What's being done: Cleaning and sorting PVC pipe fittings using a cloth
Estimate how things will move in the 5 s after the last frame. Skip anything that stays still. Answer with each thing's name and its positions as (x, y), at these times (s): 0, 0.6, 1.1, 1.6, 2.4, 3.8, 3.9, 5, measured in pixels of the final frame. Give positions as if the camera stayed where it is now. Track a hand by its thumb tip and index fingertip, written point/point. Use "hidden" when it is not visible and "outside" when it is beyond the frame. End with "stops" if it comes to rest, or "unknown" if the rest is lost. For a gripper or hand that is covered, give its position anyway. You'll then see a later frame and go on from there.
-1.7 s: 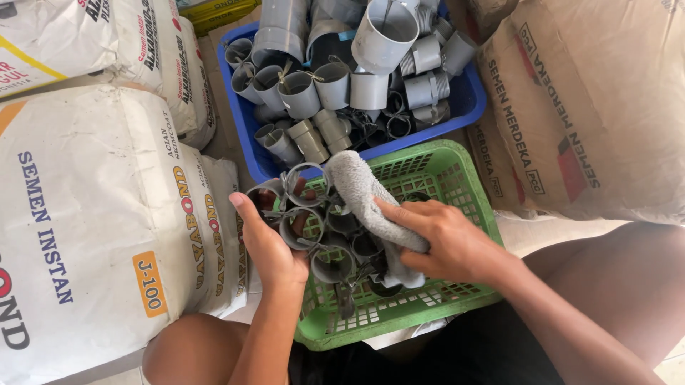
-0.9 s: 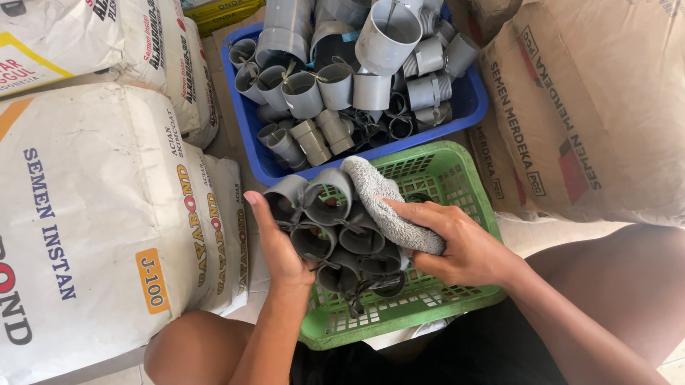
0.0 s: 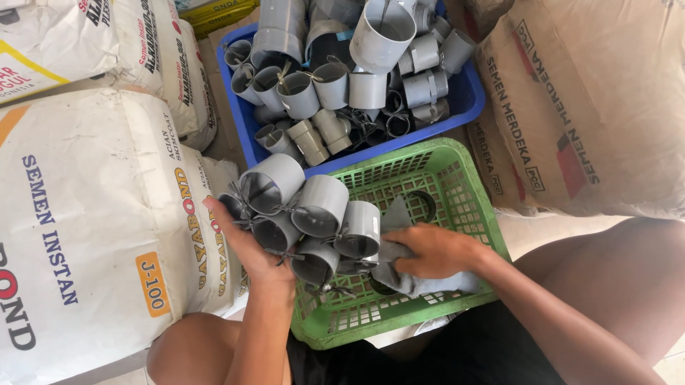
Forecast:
gray cleaning cloth: (412, 267) (415, 208) (373, 215) (408, 246) (382, 207) (385, 185) (371, 185) (372, 200)
tied cluster of gray PVC couplings: (302, 219) (351, 224) (346, 229) (344, 229) (312, 222) (353, 240) (332, 233) (305, 219)
left hand: (219, 197)/(262, 174) (343, 216)/(328, 196) (342, 220)/(327, 205) (297, 202)/(321, 192) (232, 200)/(267, 177) (313, 207)/(329, 193) (263, 207)/(289, 187) (221, 208)/(253, 180)
right hand: (398, 272)/(382, 251) (442, 226)/(424, 181) (380, 259)/(369, 204) (393, 210)/(391, 193) (415, 238)/(381, 208) (424, 228)/(399, 197) (418, 233)/(392, 202) (411, 240)/(379, 211)

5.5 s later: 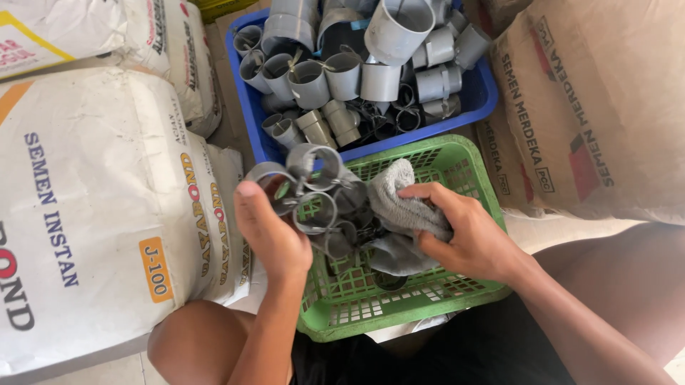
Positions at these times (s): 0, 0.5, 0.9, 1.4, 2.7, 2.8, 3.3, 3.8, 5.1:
gray cleaning cloth: (405, 214) (400, 223) (409, 223) (394, 229) (415, 210) (415, 211) (426, 197) (420, 205) (399, 240)
tied cluster of gray PVC couplings: (316, 201) (347, 210) (347, 202) (355, 220) hidden hidden (388, 217) hidden hidden
left hand: (243, 188)/(267, 174) (322, 202)/(317, 191) (331, 191)/(311, 181) (375, 212)/(376, 203) (329, 202)/(328, 173) (327, 204)/(315, 166) (409, 222)/(378, 170) (388, 224)/(394, 190) (408, 261)/(395, 217)
right hand: (427, 236)/(406, 195) (390, 264)/(368, 226) (432, 235)/(398, 196) (396, 288)/(402, 192) (431, 233)/(434, 160) (426, 220)/(437, 150) (413, 218)/(439, 156) (411, 227)/(424, 183) (404, 276)/(397, 193)

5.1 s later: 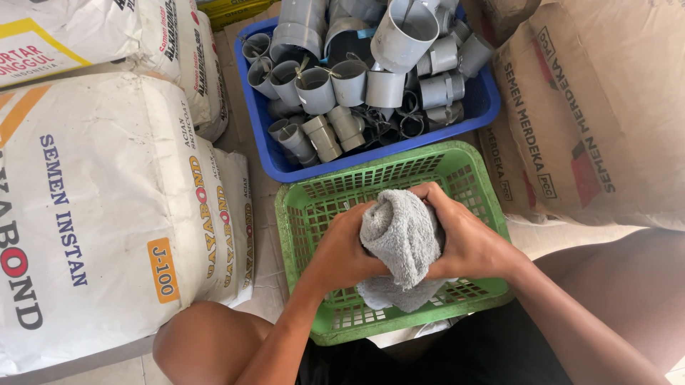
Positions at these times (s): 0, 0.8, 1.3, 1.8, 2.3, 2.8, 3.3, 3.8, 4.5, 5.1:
gray cleaning cloth: (401, 244) (422, 199) (440, 235) (452, 224) (533, 158) (391, 229) (417, 244) (415, 191) (402, 238) (406, 264)
tied cluster of gray PVC couplings: hidden (384, 168) (371, 226) (380, 219) (360, 212) (341, 211) (325, 212) (340, 218) (311, 207) (346, 215)
left hand: (410, 265)/(398, 221) (411, 277)/(408, 244) (395, 241)/(379, 171) (395, 230)/(373, 202) (345, 217)/(339, 194) (327, 204)/(343, 194) (251, 196)/(300, 180) (269, 193)/(304, 169) (231, 198)/(266, 182) (312, 245)/(315, 213)
right hand: (406, 280)/(400, 198) (434, 194)/(441, 154) (424, 194)/(430, 155) (435, 196)/(437, 168) (407, 225)/(406, 169) (406, 232)/(402, 176) (453, 237)/(446, 233) (443, 240)/(427, 212) (411, 251)/(399, 213) (412, 261)/(395, 231)

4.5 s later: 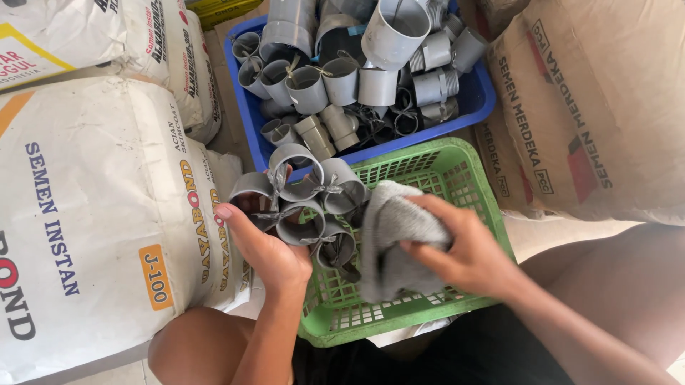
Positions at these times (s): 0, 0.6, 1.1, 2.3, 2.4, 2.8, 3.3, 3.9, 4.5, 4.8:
gray cleaning cloth: (398, 237) (403, 263) (396, 156) (408, 240) (412, 235) (457, 237) (436, 275) (454, 243) (462, 236) (380, 202)
tied cluster of gray PVC couplings: (305, 209) (327, 223) (336, 238) (358, 216) (350, 209) (337, 226) (351, 221) (380, 212) (359, 222) (379, 271)
left hand: (222, 202)/(258, 185) (304, 250)/(308, 216) (331, 241)/(339, 211) (350, 210)/(333, 204) (299, 188)/(306, 190) (260, 191)/(313, 173) (279, 184)/(319, 182) (345, 207)/(342, 203) (363, 208)/(341, 206) (363, 211)/(358, 201)
right hand: (407, 251)/(395, 212) (409, 260)/(392, 230) (427, 237)/(414, 197) (411, 263)/(392, 236) (418, 259)/(397, 240) (457, 211)/(446, 210) (402, 248)/(402, 220) (442, 181)/(428, 175) (468, 193)/(452, 185) (423, 268)/(416, 179)

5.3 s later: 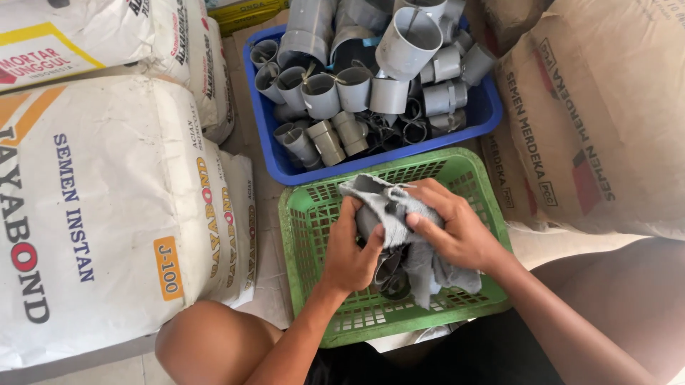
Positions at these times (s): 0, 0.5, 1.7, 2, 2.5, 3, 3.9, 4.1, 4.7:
gray cleaning cloth: (412, 235) (482, 160) (446, 270) stops
tied cluster of gray PVC couplings: (380, 241) (393, 228) (414, 207) stops
large gray PVC reducer: (409, 43) (409, 43) (409, 43) (409, 43) (407, 41) (378, 44) stops
left hand: (383, 225)/(374, 218) (388, 225)/(361, 217) (404, 163)/(396, 155) (403, 75)/(401, 31) (400, 55)/(398, 46) (349, 125)/(343, 90) (352, 122)/(349, 111) (355, 123)/(352, 119) (331, 146)/(316, 119)
right hand: (408, 219)/(393, 198) (517, 126)/(510, 122) (413, 257)/(407, 225) stops

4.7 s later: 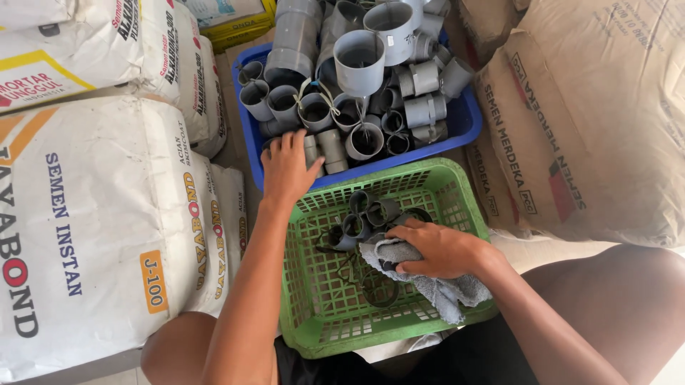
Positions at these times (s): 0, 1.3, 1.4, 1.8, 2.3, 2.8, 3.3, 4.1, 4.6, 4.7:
gray cleaning cloth: (426, 278) (436, 267) (442, 259) (460, 236) (416, 179) (425, 209) (440, 241) (482, 296) (425, 184) (405, 182)
tied bundle of PVC tee fittings: (312, 152) (347, 171) (351, 173) (338, 192) (341, 213) (371, 214) (376, 235) (364, 238) (339, 250) (343, 249)
left hand: (320, 160)/(304, 133) (348, 189)/(345, 186) (346, 187)/(344, 181) (313, 185)/(314, 181) (329, 184)/(338, 183) (350, 192)/(358, 196) (367, 199)/(374, 210) (365, 191)/(372, 201) (353, 195)/(362, 204) (356, 194)/(364, 199)
right hand: (398, 266)/(394, 234) (405, 254)/(398, 223) (411, 246)/(411, 212) (434, 229)/(429, 164) (426, 204)/(439, 148) (437, 206)/(421, 165) (439, 261)/(443, 240) outside/(360, 380) (449, 191)/(434, 149) (414, 201)/(414, 172)

